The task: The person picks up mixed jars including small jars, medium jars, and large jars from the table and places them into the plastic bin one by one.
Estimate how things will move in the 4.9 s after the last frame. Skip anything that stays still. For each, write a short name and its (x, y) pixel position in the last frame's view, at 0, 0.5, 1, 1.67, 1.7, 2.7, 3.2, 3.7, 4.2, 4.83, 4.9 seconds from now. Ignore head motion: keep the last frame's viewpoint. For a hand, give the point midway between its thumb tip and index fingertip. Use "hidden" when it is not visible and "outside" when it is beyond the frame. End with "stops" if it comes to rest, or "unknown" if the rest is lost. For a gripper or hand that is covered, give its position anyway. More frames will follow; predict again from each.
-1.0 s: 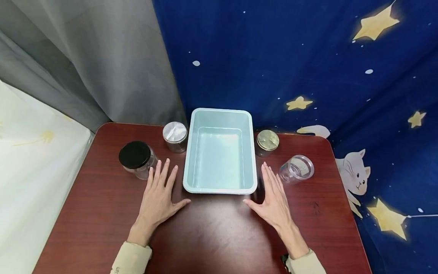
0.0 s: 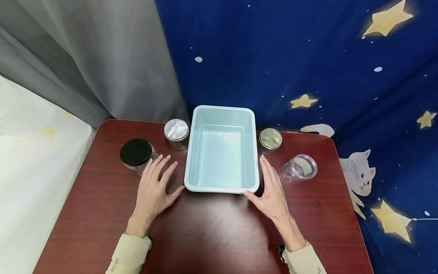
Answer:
clear jar with black lid: (140, 157) (140, 157) (140, 157) (140, 157) (140, 157) (140, 157) (143, 156) (141, 157) (142, 154) (145, 149) (146, 149)
left hand: (174, 174) (168, 165) (157, 154) (148, 149) (148, 149) (141, 151) (137, 153) (134, 154) (138, 151) (142, 148) (143, 147)
right hand: (248, 175) (245, 174) (244, 172) (239, 170) stops

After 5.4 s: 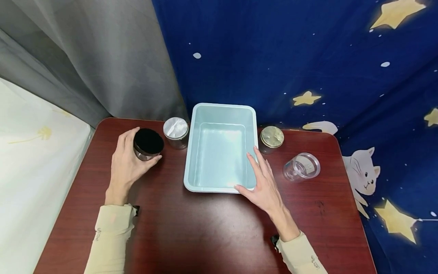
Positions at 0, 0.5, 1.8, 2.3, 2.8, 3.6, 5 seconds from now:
clear jar with black lid: (147, 145) (147, 139) (160, 127) (171, 122) (187, 117) (206, 117) (228, 121)
left hand: (145, 143) (147, 138) (176, 124) (190, 119) (207, 119) (229, 121) (248, 122)

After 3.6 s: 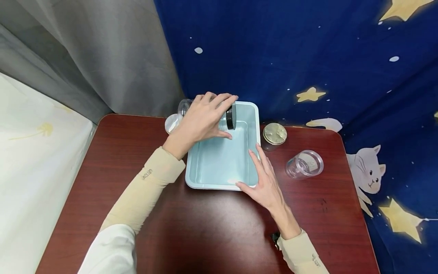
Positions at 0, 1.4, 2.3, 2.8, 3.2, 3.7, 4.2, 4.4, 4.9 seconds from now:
clear jar with black lid: (208, 114) (230, 118) (226, 127) (225, 128) (225, 131) (223, 132) stops
left hand: (231, 118) (251, 119) (247, 126) (246, 129) (246, 132) (242, 133) (243, 133) (243, 133) (245, 130)

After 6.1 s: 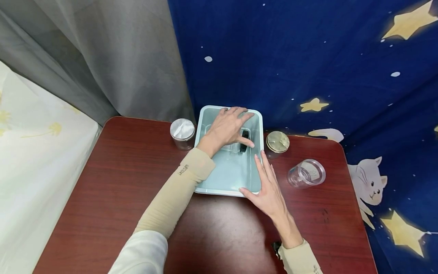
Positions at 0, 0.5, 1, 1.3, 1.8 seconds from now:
left hand: (251, 129) (251, 126) (249, 120) (243, 116) (236, 111)

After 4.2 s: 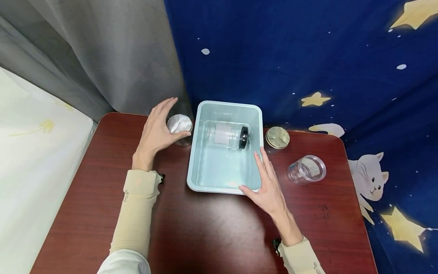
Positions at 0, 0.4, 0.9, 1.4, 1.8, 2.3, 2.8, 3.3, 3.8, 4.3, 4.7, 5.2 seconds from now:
clear jar with silver lid: (181, 130) (181, 130) (181, 130) (181, 130) (181, 129) (181, 129) (180, 130) (176, 128) (170, 121) stops
left hand: (180, 116) (178, 118) (177, 120) (177, 121) (176, 120) (177, 123) (176, 125) (172, 121) (164, 115) (165, 113) stops

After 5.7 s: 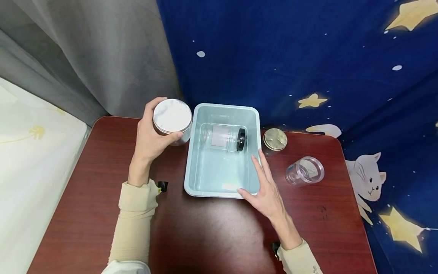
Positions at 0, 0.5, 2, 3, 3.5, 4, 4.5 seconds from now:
clear jar with silver lid: (173, 122) (177, 122) (203, 127) (213, 132) (217, 134) (221, 138) (220, 142)
left hand: (169, 116) (175, 117) (206, 125) (219, 131) (225, 133) (232, 139) (234, 142)

